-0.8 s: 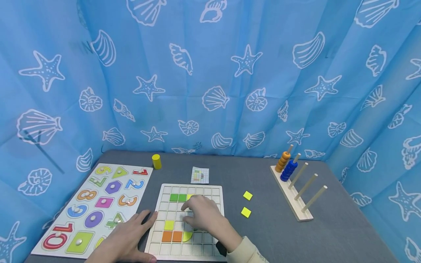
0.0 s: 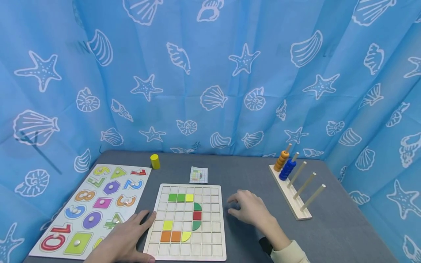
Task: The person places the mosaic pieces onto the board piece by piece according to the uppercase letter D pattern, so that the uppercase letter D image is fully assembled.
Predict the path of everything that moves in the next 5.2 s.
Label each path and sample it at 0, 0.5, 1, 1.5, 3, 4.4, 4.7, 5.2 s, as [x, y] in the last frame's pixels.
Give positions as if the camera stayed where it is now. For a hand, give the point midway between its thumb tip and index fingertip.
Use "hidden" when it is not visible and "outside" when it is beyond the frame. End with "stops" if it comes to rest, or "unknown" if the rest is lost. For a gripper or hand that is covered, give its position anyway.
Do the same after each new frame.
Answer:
yellow square mosaic tile: [245, 212] [245, 212] [244, 213] [239, 215] [207, 212] [168, 216] stops
right hand: [231, 209] [244, 216] [245, 215] [241, 218] [209, 214] [171, 218] stops

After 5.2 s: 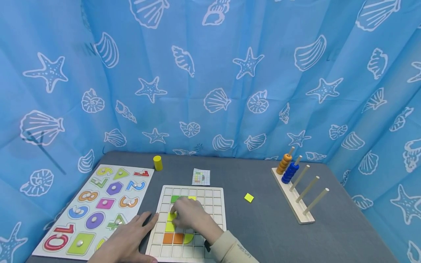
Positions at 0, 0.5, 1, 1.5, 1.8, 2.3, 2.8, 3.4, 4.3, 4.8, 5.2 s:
yellow square mosaic tile: [249, 197] [249, 197] [249, 197] [249, 197] [249, 198] [249, 199] [248, 200] [239, 197] [209, 194] [187, 199] [176, 204]
right hand: [176, 219] [187, 213] [220, 202] [248, 199] [252, 200] [252, 200] [251, 201] [242, 199] [212, 196] [190, 201] [177, 207]

